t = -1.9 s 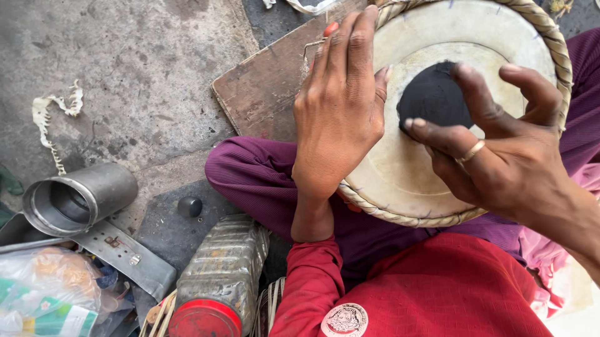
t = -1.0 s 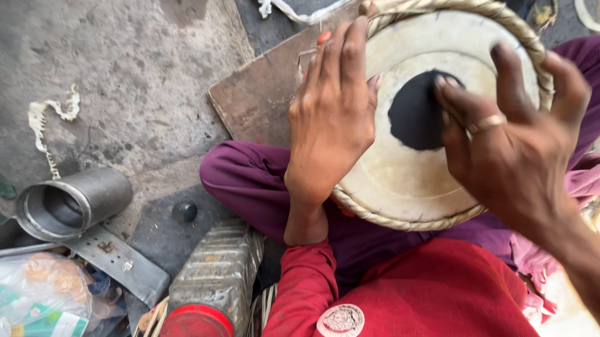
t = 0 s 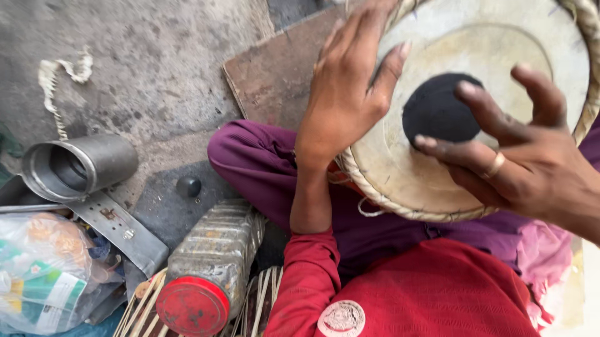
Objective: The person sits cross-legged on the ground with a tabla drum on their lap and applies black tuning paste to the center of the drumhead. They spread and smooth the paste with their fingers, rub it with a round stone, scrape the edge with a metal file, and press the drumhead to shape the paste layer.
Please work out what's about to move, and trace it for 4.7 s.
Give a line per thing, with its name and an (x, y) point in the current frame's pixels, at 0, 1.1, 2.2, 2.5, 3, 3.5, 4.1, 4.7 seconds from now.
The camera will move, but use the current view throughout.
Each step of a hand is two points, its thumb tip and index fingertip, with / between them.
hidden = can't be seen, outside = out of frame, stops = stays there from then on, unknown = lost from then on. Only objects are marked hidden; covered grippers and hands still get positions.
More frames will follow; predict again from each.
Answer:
left hand: (399, 49)/(391, 3) (402, 52)/(391, 1) (406, 47)/(394, 2) (407, 44)/outside (409, 54)/(399, 5) (406, 54)/(398, 0) (405, 58)/(398, 6) (404, 59)/(397, 6)
right hand: (461, 159)/(434, 139) (453, 147)/(427, 131) (491, 122)/(471, 98) (467, 165)/(453, 144) (482, 125)/(462, 96) (455, 151)/(429, 134) (457, 156)/(456, 140) (485, 142)/(485, 115)

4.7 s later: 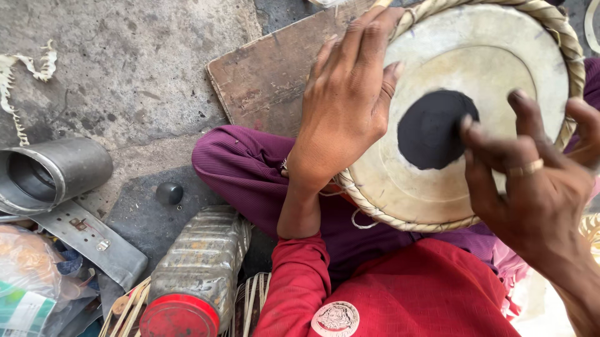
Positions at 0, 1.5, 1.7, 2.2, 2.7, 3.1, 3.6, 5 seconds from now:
large tabla drum with black paste center: (457, 110) (438, 105) (434, 105) (421, 110) (418, 110) (387, 105) (386, 127) (396, 76)
left hand: (394, 69)/(389, 17) (380, 59)/(363, 11) (380, 62)/(365, 13) (365, 60)/(355, 12) (371, 57)/outside (353, 47)/outside (357, 138)/(317, 68) outside
right hand: (467, 151)/(467, 125) (428, 182)/(412, 171) (424, 169)/(402, 153) (417, 179)/(418, 165) (423, 158)/(407, 144) (399, 244)/(407, 203) (570, 211)/outside unknown

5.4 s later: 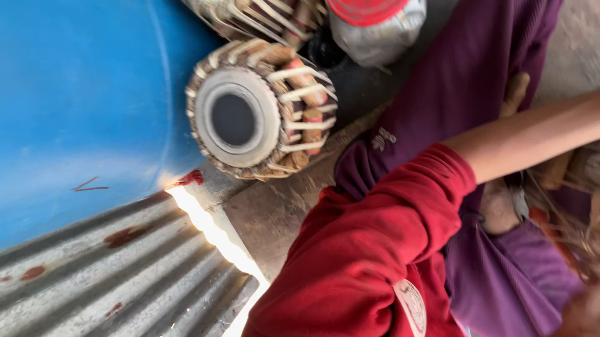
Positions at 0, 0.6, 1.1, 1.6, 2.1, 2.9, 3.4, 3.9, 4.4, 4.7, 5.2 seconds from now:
large tabla drum with black paste center: (574, 187) (574, 187) outside outside outside outside stops

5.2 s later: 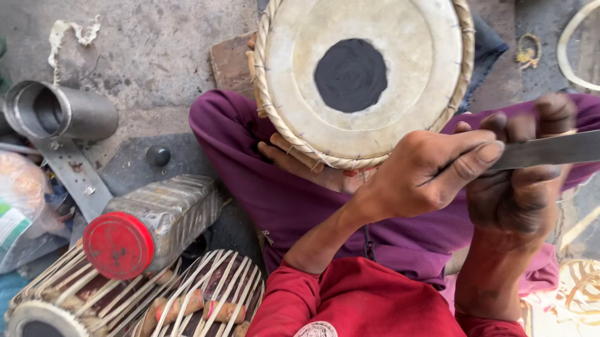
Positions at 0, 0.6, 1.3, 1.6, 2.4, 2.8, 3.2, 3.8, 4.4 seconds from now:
long flexible metal scraper blade: (548, 152) (496, 203) (410, 150) (412, 124) (359, 101) (375, 49) (379, 124) (386, 123) (368, 90)
left hand: (492, 155)/(497, 151) (494, 200)/(494, 182) (353, 174)/(332, 146) (347, 146)/(314, 96) (269, 132)/(284, 114) (270, 98)/(292, 64) (286, 166)/(308, 134) (302, 192)/(322, 143) (293, 157)/(309, 116)
right hand: (550, 186)/(550, 147) (514, 219)/(507, 191) (455, 152)/(462, 143) (456, 106)/(451, 100) (407, 111)/(402, 101) (427, 74)/(420, 64) (424, 106)/(411, 101) (416, 100)/(398, 95) (409, 77)/(394, 73)

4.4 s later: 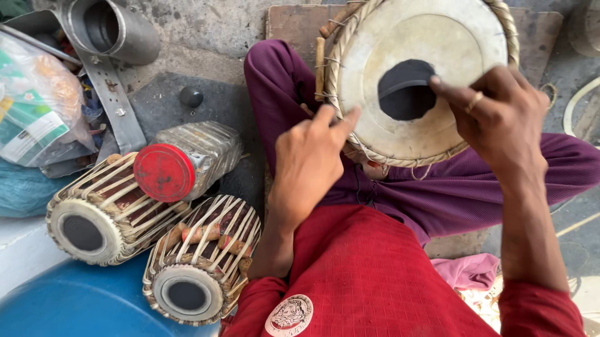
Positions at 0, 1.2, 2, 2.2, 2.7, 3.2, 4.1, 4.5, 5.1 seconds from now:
long flexible metal scraper blade: (398, 87) (477, 95) (552, 121) (556, 123) (505, 80) (448, 56) (448, 66) stops
dark blue denim cloth: (523, 87) (523, 87) (523, 87) (523, 87) (523, 87) (523, 87) (520, 82) (514, 92) (509, 92)
left hand: (330, 138)/(356, 108) (381, 171)/(397, 141) (434, 198)/(449, 174) (435, 199)/(448, 176) (427, 150)/(437, 126) (419, 99)/(425, 78) (426, 97)/(435, 74) (424, 98)/(433, 75) (424, 100)/(432, 78)
right hand: (448, 97)/(438, 91) (530, 107)/(541, 87) (537, 142)/(523, 123) (573, 138)/(560, 121) (564, 103)/(577, 94) (502, 91)/(508, 87) (498, 78)/(492, 89) (546, 69)/(554, 72) (540, 61)/(541, 55)

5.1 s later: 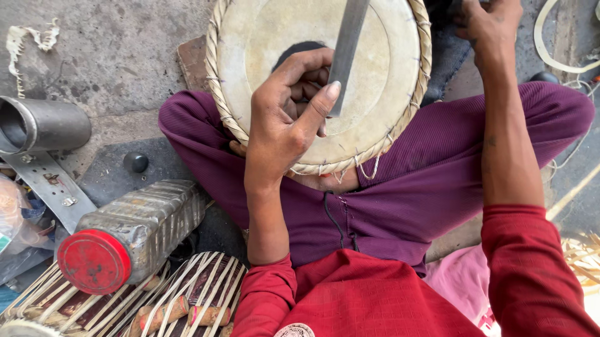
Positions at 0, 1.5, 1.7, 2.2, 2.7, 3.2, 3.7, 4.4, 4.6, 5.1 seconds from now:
large tabla drum with black paste center: (317, 67) (317, 67) (317, 67) (326, 62) (338, 134) (357, 136) (357, 136) (364, 143) (362, 143) (358, 141)
long flexible metal scraper blade: (350, 39) hidden hidden (85, 123) (151, 218) (178, 95) (226, 73) stops
left hand: (338, 86)/(339, 58) (314, 66)/(313, 46) (268, 57)/(261, 38) (203, 126)/(201, 107) (236, 194)/(213, 185) (210, 96)/(205, 93) (246, 52)/(245, 56) (331, 95)/(321, 55) (331, 88)/(320, 43) (322, 88)/(313, 45)

